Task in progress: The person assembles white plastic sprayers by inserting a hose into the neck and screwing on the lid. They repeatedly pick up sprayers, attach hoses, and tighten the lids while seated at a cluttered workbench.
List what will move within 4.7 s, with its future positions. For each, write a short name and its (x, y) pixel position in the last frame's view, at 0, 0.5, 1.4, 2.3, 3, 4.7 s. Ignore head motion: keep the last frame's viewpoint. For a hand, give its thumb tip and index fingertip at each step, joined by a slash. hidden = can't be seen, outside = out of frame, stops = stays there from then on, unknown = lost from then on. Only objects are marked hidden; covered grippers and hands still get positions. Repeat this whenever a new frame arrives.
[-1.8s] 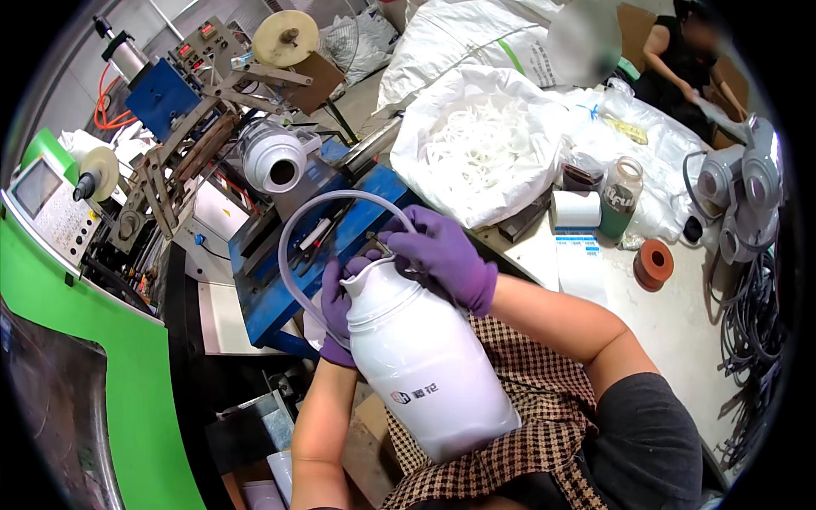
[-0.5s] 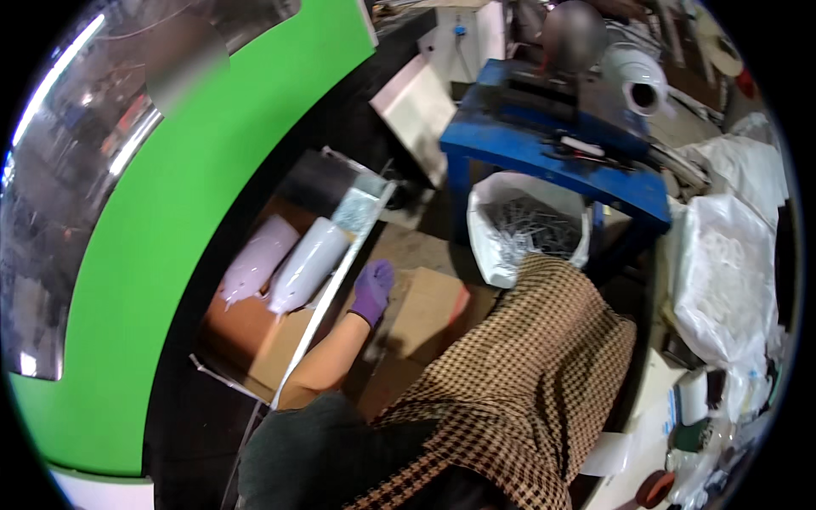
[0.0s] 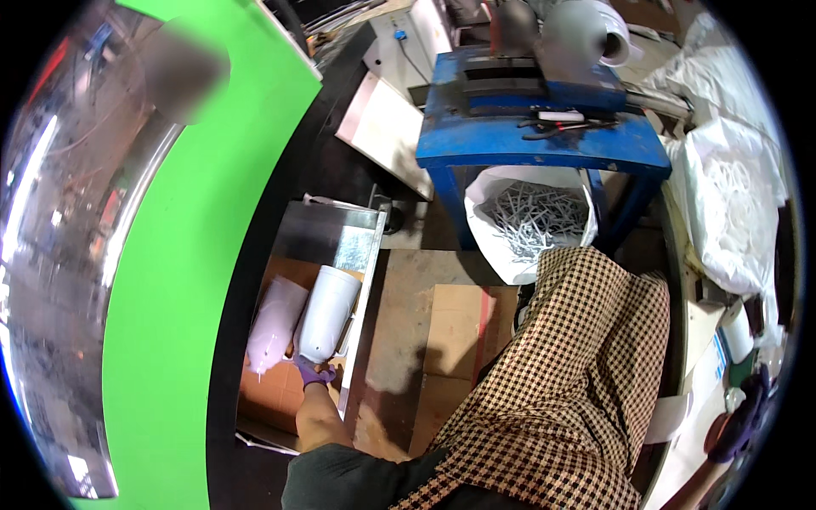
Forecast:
white plastic flask body: (326, 314) (348, 264) (648, 278) (609, 212) (641, 275) (659, 312)
left hand: (296, 350)/(314, 345) (361, 282)/(333, 260) (579, 342)/(603, 317) (527, 238)/(457, 174) (583, 308)/(584, 235) (561, 423)/(584, 426)
right hand: (752, 392)/(757, 372) (668, 356)/(671, 336) (562, 368)/(577, 329) (744, 226)/(740, 222) (632, 320)/(636, 291) (717, 378)/(727, 369)

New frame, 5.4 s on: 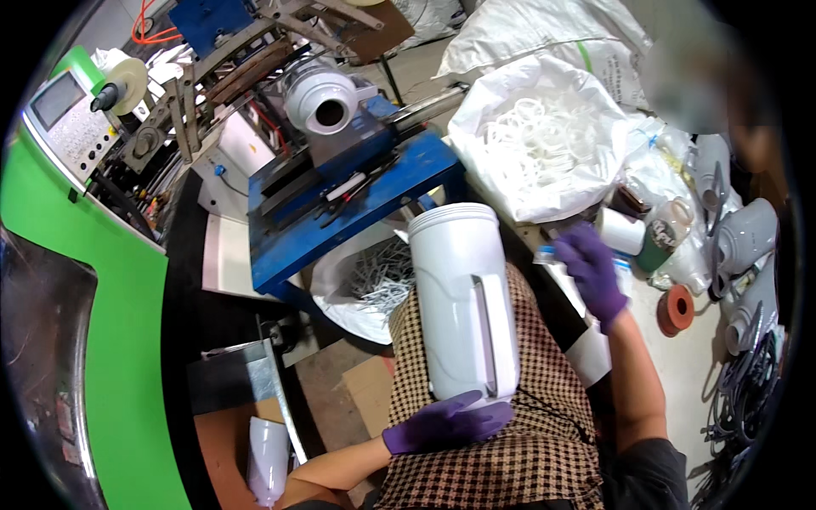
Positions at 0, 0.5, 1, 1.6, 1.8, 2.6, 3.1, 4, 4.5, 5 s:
white plastic flask body: (320, 97) (320, 97) (320, 97) (493, 276) (530, 351) (518, 343) (432, 297) (458, 323) (438, 320) (437, 313)
white plastic flask body: (464, 306) (455, 309) (375, 319) (271, 210) (319, 124) (320, 96) stops
small blue and white sticker: (546, 252) (457, 248) (358, 243) (249, 145) hidden hidden hidden hidden hidden hidden
left hand: (482, 428)/(508, 417) (472, 428)/(501, 419) (375, 412)/(340, 378) (278, 301)/(238, 273) (346, 190)/(328, 142) (507, 314)/(536, 251) (406, 184)/(430, 182) (434, 209)/(449, 213) (420, 211)/(437, 215) (424, 208)/(442, 213)
right hand: (562, 253)/(561, 254) (461, 254)/(474, 233) (376, 207)/(376, 162) (587, 289)/(597, 254) (624, 313)/(631, 290) (563, 304)/(582, 226) (671, 390)/(683, 373) (650, 395)/(660, 376) (640, 405)/(652, 383) (641, 404)/(651, 383)

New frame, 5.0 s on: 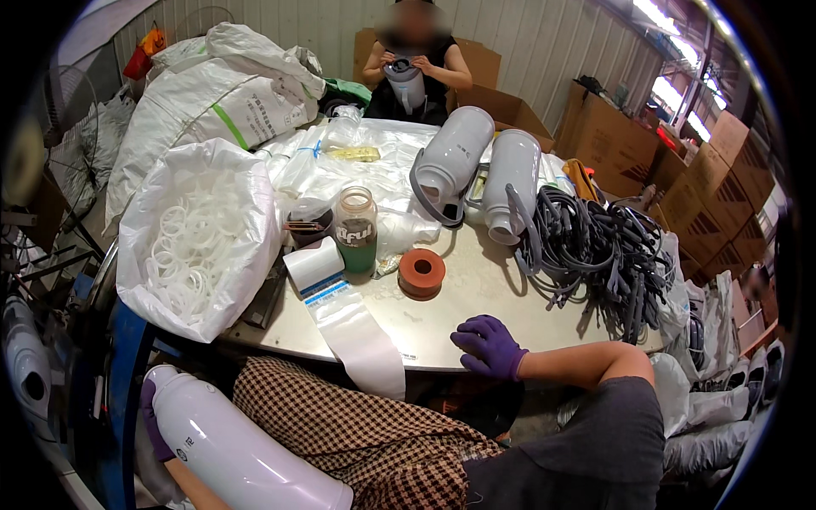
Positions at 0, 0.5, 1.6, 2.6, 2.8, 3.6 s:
white plastic flask body: (240, 453) (239, 449) (265, 452) (263, 455) (265, 462) (268, 467)
left hand: (152, 380)/(167, 372) (151, 380)/(168, 372) (166, 382)/(182, 384) (163, 391)/(173, 386) (160, 408)/(172, 395) (148, 406)/(162, 388)
right hand: (467, 358)/(458, 338) (467, 358)/(458, 339) (466, 352)/(461, 338) (541, 200)/(548, 196) (567, 193)/(566, 191) (341, 230)/(330, 187)

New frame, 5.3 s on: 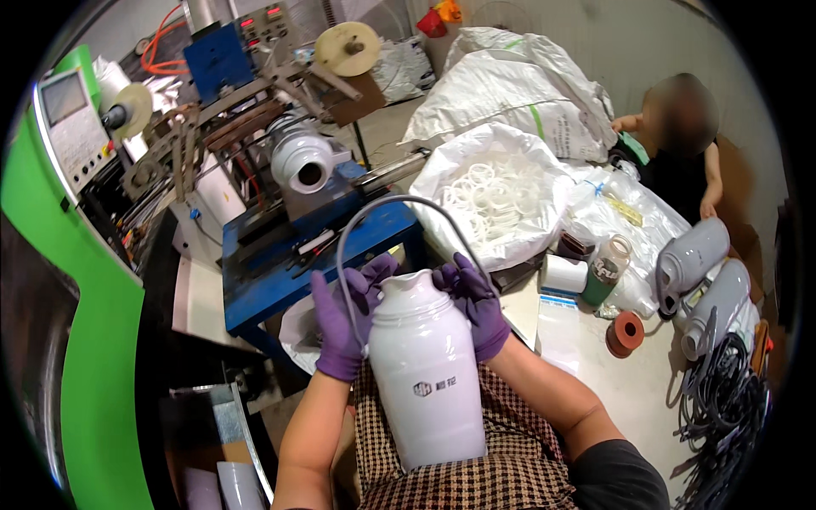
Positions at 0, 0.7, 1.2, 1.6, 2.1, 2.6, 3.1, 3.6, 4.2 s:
white plastic flask body: (426, 372) (426, 381) (437, 381) (466, 371) (622, 353) (683, 197) (675, 238) stops
gray curved plastic handle: (402, 198) (397, 197) (312, 281) (489, 191) (731, 274) (696, 255) (698, 292) stops
left hand: (313, 267)/(363, 286) (328, 254)/(357, 300) (375, 263)/(389, 287) (374, 255)/(409, 248) (373, 315)/(391, 311) (390, 347)/(405, 349) (383, 357)/(398, 360) (369, 356)/(383, 358) (360, 356)/(376, 358)
right hand: (460, 280)/(454, 253) (444, 270)/(427, 266) (431, 307)/(425, 298) (505, 264)/(479, 268) (713, 326)/(695, 304) (672, 257)/(675, 251) (639, 290)/(640, 288) stops

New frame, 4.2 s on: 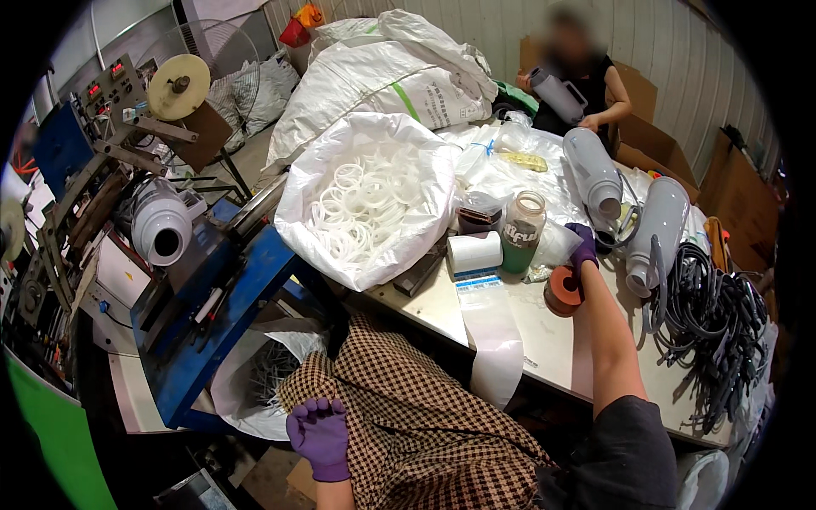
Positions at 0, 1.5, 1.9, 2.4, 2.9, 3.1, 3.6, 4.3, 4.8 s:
white plastic flask body: outside outside outside outside (262, 454) (261, 451) (256, 444) (247, 418) (252, 414)
label roll with trailing strip: (474, 252) (474, 252) (474, 252) (474, 252) (474, 252) (474, 252) (474, 252) (474, 252) (473, 269)
left hand: (289, 416)/(303, 414) outside outside outside (337, 458)/(301, 435) (342, 454)/(319, 437) (330, 454)/(315, 438) (261, 425)/(213, 412) (314, 481)/(263, 481)
right hand: (565, 233)/(561, 229) (546, 266)/(541, 252) (462, 335)/(444, 337) (385, 427)/(360, 432) (348, 474)/(315, 458) (360, 472)/(332, 454) (339, 488)/(318, 465) (366, 449)/(340, 435) (479, 390)/(478, 361)

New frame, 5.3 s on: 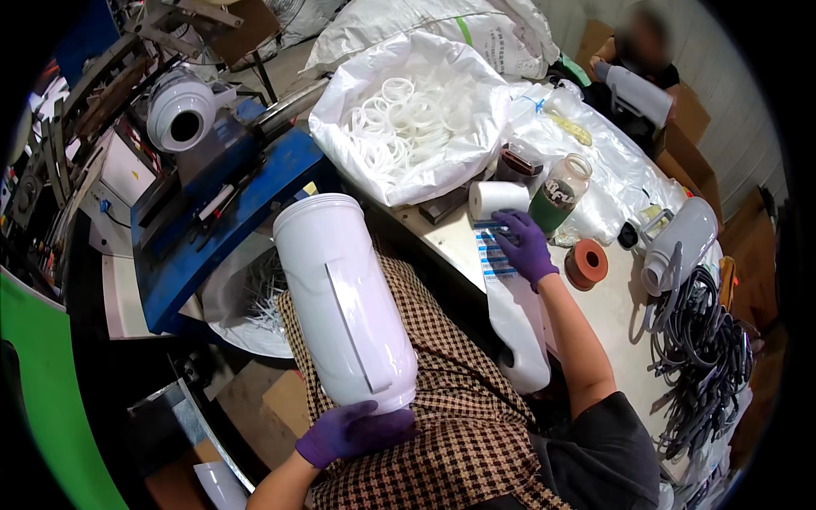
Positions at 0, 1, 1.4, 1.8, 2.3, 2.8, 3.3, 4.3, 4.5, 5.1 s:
white plastic flask body: (344, 306) (352, 303) (344, 308) (344, 303) (213, 375) (271, 390) (255, 384) (269, 379) (264, 371) (215, 364)
translucent white plastic ring: hidden hidden hidden hidden hidden (387, 149) (286, 385) (271, 386) (263, 379) hidden
small blue and white sticker: (497, 235) (462, 243) (326, 246) (322, 237) hidden hidden hidden hidden hidden (233, 315)
left hand: (369, 409)/(392, 401) (376, 401)/(408, 401) (386, 418)/(411, 398) (382, 407)/(416, 407) (243, 417)/(206, 426) (297, 398)/(251, 374) (307, 384)/(270, 356) (293, 388)/(240, 357) (280, 381)/(233, 355) (209, 450)/(215, 427)
right hand: (497, 240)/(496, 221) (470, 240)/(470, 237) (327, 230)/(338, 232) (325, 223)/(334, 194) (436, 113)/(434, 99) (386, 173)/(389, 166) (303, 387)/(287, 385) (532, 360)/(514, 333) (526, 345)/(510, 323) (478, 324)/(460, 299)

